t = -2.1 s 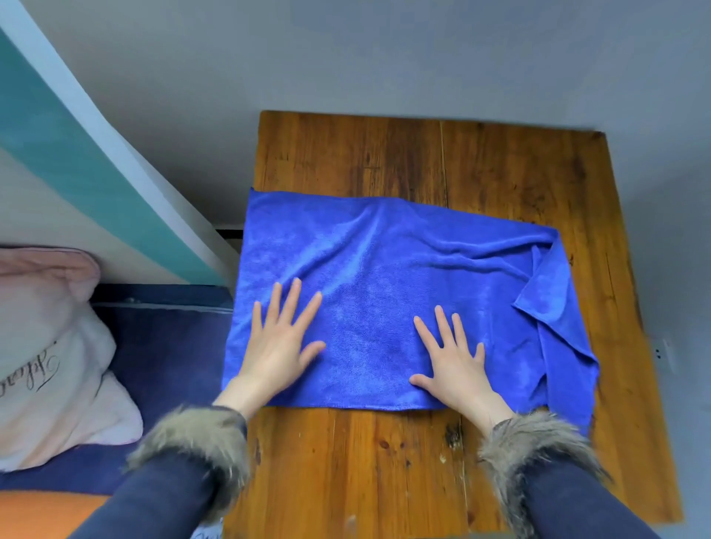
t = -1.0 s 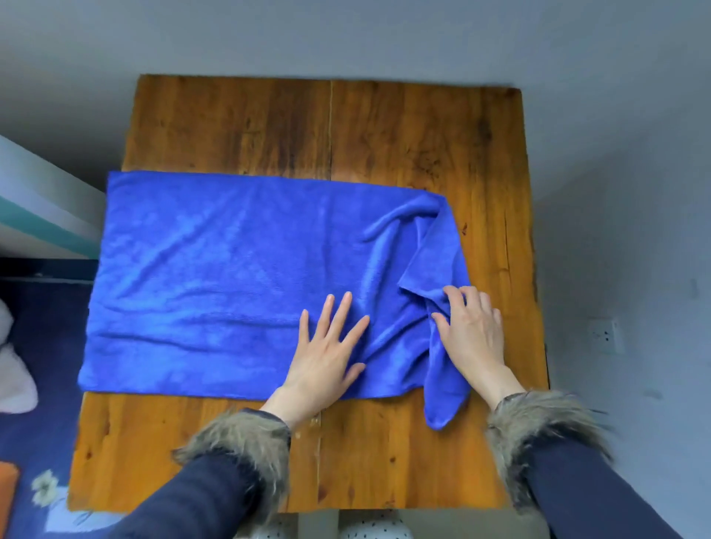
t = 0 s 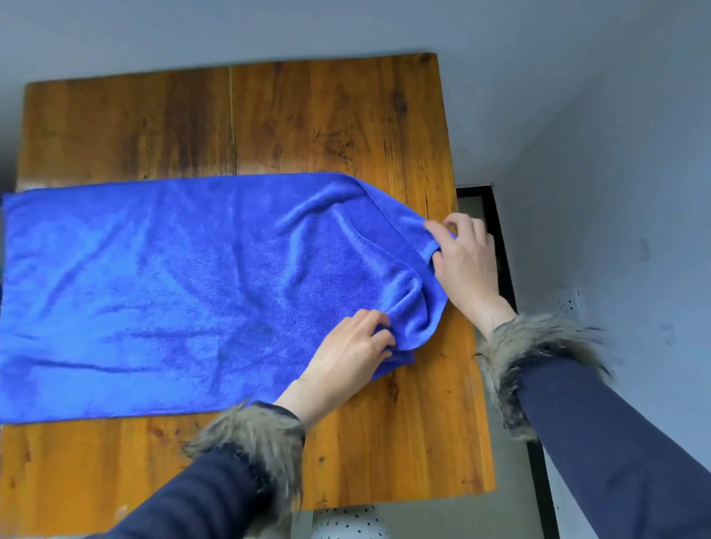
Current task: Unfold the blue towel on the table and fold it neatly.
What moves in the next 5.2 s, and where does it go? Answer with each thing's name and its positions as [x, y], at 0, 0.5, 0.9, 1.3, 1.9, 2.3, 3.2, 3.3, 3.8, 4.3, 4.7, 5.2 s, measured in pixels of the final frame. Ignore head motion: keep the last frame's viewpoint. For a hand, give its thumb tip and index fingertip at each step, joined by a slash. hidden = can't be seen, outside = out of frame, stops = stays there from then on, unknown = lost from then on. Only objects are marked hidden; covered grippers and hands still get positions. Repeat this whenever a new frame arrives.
blue towel: [222, 295] [221, 292] [252, 295] [210, 301] [41, 355] [67, 339] [182, 327] [194, 337] [198, 377] [221, 376] [221, 364] [215, 366]
left hand: [393, 348]/[385, 346] [381, 365]/[371, 371] [426, 345]/[420, 349] [353, 326]/[339, 339] outside outside [137, 376]/[116, 319] [120, 365]/[130, 309] [115, 335]/[144, 315] [136, 282]/[136, 272] [109, 280]/[104, 273] [111, 278]/[94, 286]
right hand: [448, 253]/[434, 229] [421, 261]/[410, 259] [463, 236]/[452, 229] [414, 190]/[416, 203] [5, 170]/[26, 183] outside [228, 343]/[248, 278] [242, 365]/[273, 299] [262, 318]/[281, 326] [274, 238]/[275, 232] [286, 223]/[291, 223] [279, 228]/[282, 227]

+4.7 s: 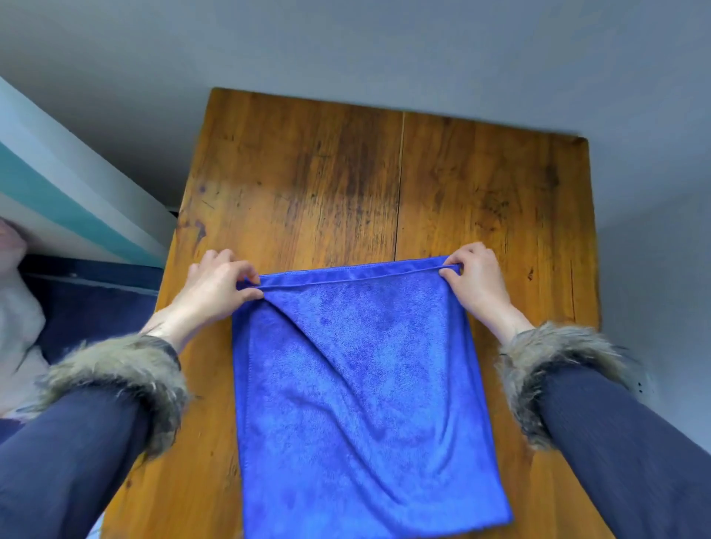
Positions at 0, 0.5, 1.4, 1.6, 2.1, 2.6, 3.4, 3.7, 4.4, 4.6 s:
blue towel: [364, 395] [361, 395] [361, 395] [360, 404] [378, 405] [490, 320] [398, 407] [427, 235] [363, 433] [363, 464]
left hand: [265, 288]/[258, 279] [265, 286]/[250, 291] [251, 286]/[245, 288] [246, 289]/[246, 288] [174, 268]/[174, 274] unknown
right hand: [445, 267]/[446, 267] [435, 270]/[437, 269] [422, 275]/[425, 277] [436, 279]/[439, 281] [579, 258]/[591, 267] unknown

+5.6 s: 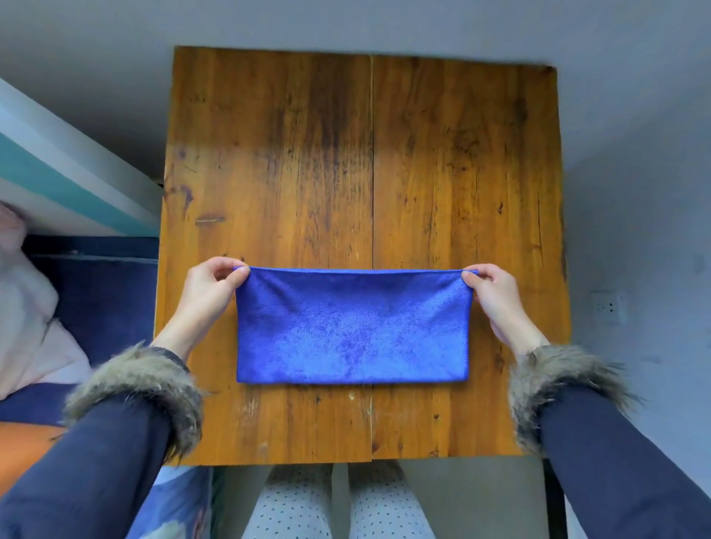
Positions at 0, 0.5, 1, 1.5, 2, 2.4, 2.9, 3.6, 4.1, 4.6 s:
blue towel: [353, 326] [358, 323] [355, 321] [355, 321] [355, 321] [358, 324] [354, 329] [409, 321] stops
left hand: [247, 265]/[248, 266] [295, 288]/[285, 256] [311, 306]/[310, 275] [269, 340]/[266, 307] [250, 321]/[237, 310] [255, 318]/[247, 316] [261, 326]/[258, 306] [441, 313]/[438, 291] [463, 319]/[462, 299] [414, 340]/[416, 308]
right hand: [463, 274]/[458, 271] [434, 278]/[444, 259] [401, 306]/[414, 275] [402, 330]/[416, 299] [335, 341]/[345, 305] [337, 339]/[352, 304] [337, 338]/[345, 301] [470, 338]/[456, 331] [471, 338]/[459, 334] [459, 318]/[462, 325]

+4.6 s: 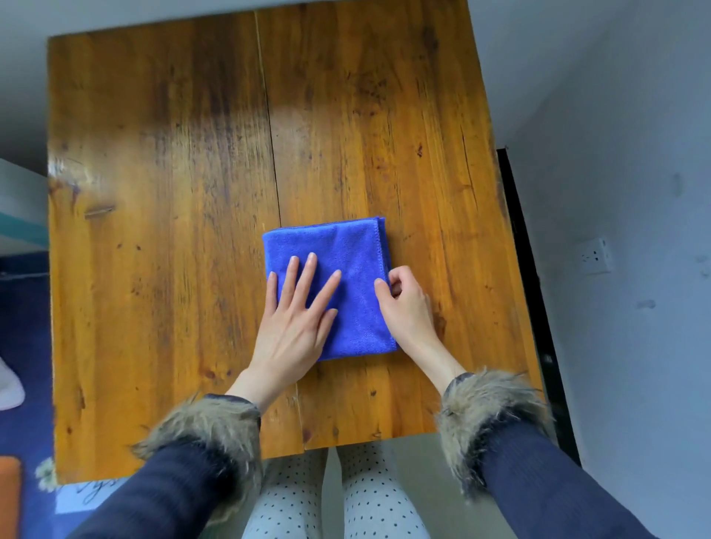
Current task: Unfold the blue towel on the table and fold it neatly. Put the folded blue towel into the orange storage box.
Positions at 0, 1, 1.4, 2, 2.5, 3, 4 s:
blue towel: [331, 289] [338, 293] [341, 293] [340, 295] [248, 326] outside outside
left hand: [331, 308]/[332, 272] [295, 285]/[292, 251] [283, 294]/[268, 280] [281, 301]/[275, 291] [141, 379]/[137, 363] outside outside
right hand: [379, 277]/[385, 284] [368, 279]/[382, 249] [377, 283]/[394, 273] [371, 274]/[370, 272] [239, 305]/[242, 299] outside outside

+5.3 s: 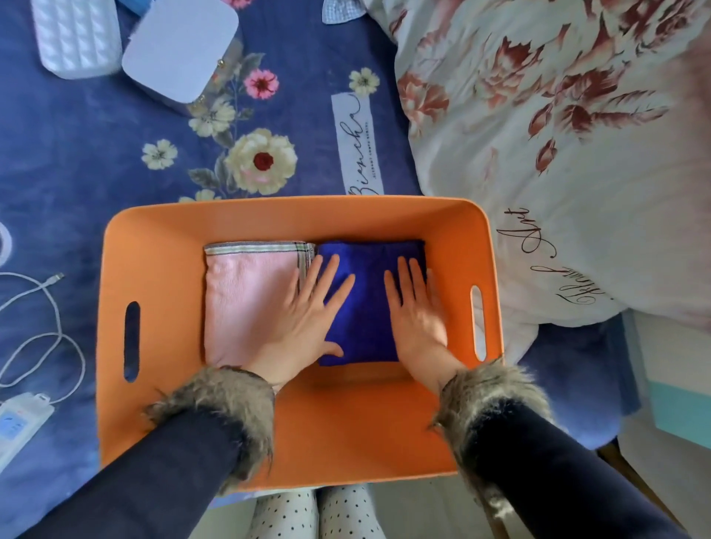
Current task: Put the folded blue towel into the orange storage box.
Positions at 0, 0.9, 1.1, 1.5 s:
left hand: [341, 355]/[348, 272] [330, 343]/[314, 275] [392, 433]/[367, 297] unknown
right hand: [396, 316]/[390, 263] [399, 345]/[431, 274] [506, 411]/[576, 311] unknown

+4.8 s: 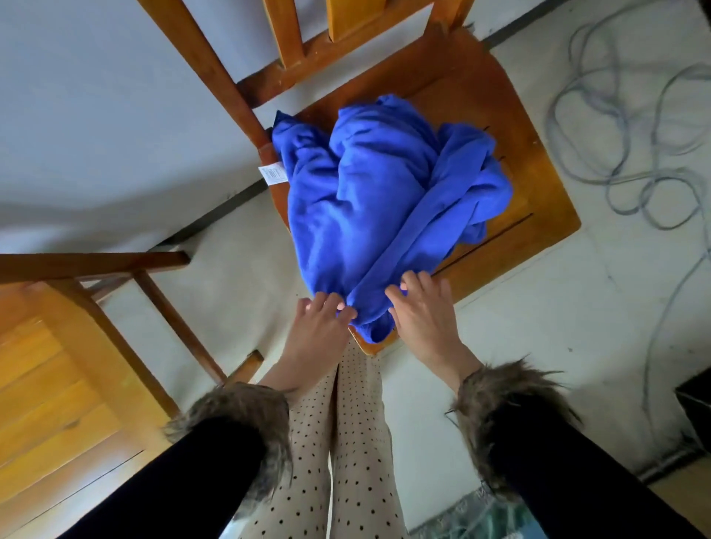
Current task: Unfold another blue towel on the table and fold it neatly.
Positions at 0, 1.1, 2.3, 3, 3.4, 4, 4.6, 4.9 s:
blue towel with white tag: [383, 206] hidden hidden hidden hidden hidden outside outside

